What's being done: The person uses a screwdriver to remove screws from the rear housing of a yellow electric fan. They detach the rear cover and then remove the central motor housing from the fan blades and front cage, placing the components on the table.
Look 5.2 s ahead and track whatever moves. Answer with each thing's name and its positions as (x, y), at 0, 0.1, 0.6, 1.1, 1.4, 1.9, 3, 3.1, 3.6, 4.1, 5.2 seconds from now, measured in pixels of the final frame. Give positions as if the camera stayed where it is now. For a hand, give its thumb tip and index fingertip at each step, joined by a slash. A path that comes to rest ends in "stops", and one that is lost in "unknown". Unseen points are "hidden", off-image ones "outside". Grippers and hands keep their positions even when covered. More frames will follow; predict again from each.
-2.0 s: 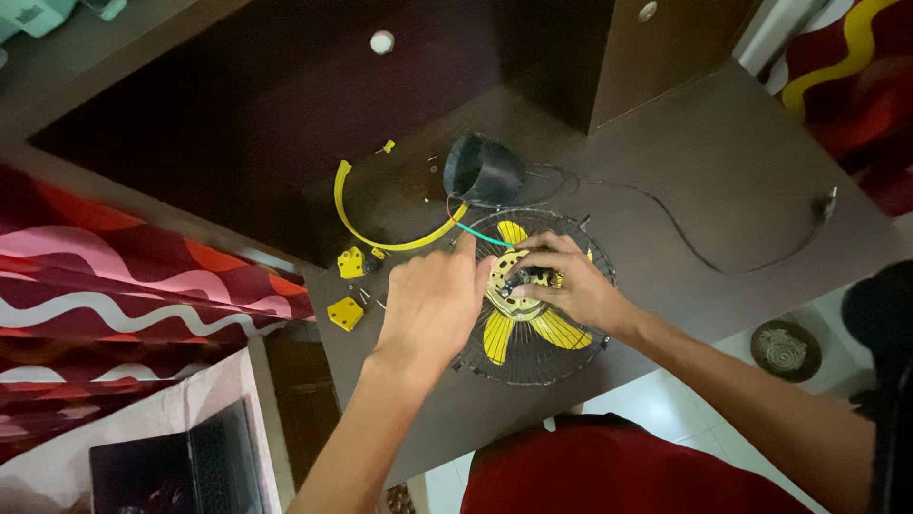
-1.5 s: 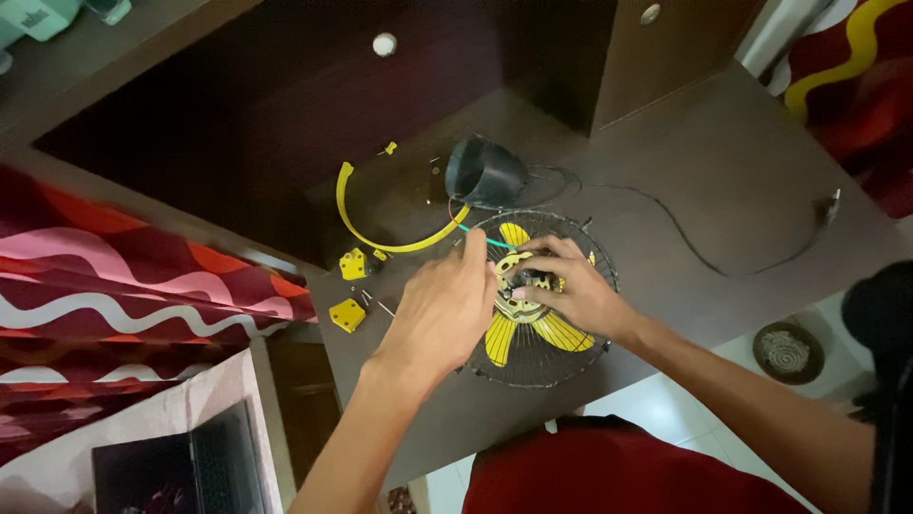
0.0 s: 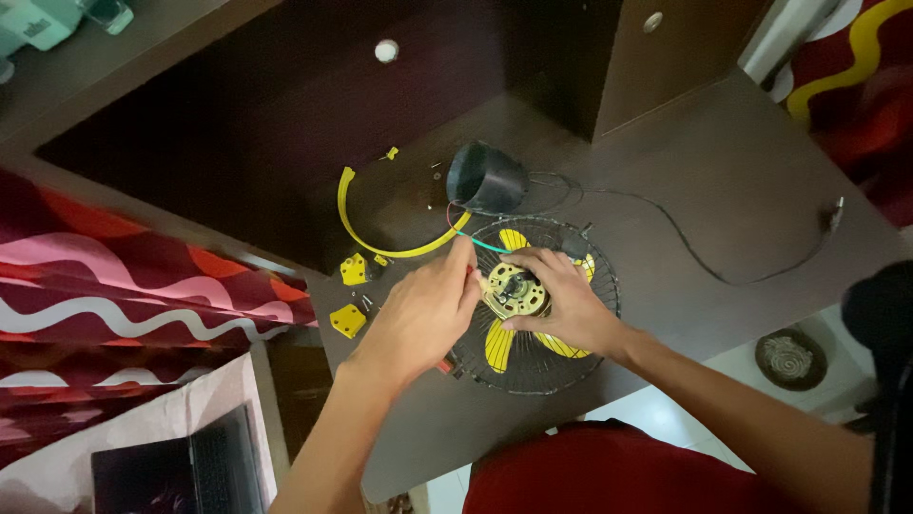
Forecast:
left hand: (480, 275)/(464, 266) (478, 273)/(461, 268) (473, 276)/(457, 264) (471, 273)/(465, 250) (468, 276)/(460, 253) (457, 290)/(448, 270) (477, 297)/(458, 293) (480, 296)/(461, 289) (486, 294)/(466, 283) (479, 308)/(467, 281) (498, 299)/(494, 274)
right hand: (506, 333)/(504, 260) (507, 334)/(504, 261) (506, 331)/(500, 263) (508, 332)/(501, 259) (511, 334)/(498, 261) (516, 332)/(507, 259) (517, 335)/(501, 263) stops

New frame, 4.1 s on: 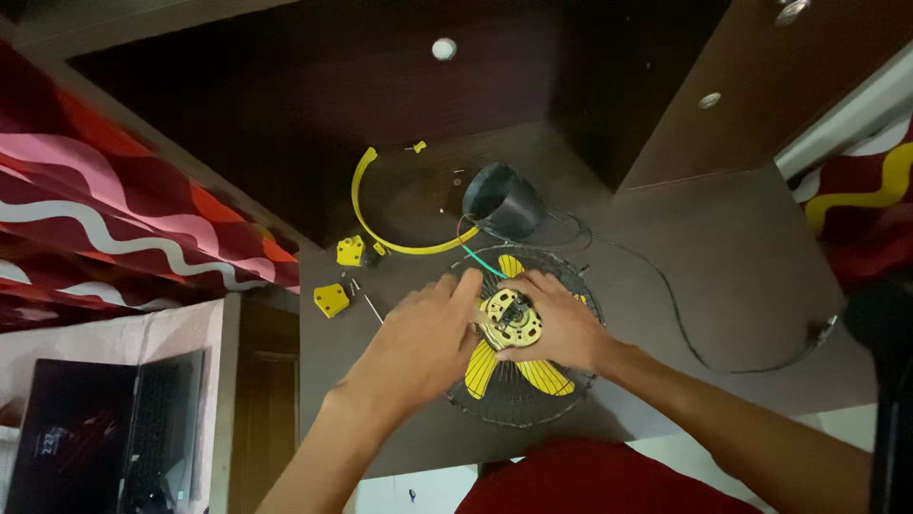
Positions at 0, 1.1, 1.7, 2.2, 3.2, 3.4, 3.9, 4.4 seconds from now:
left hand: (474, 326)/(467, 296) (495, 322)/(496, 295) (503, 321)/(481, 303) (500, 320)/(473, 316) (492, 323)/(471, 305) (493, 317)/(463, 318) (502, 311)/(480, 304) (494, 318)/(471, 305)

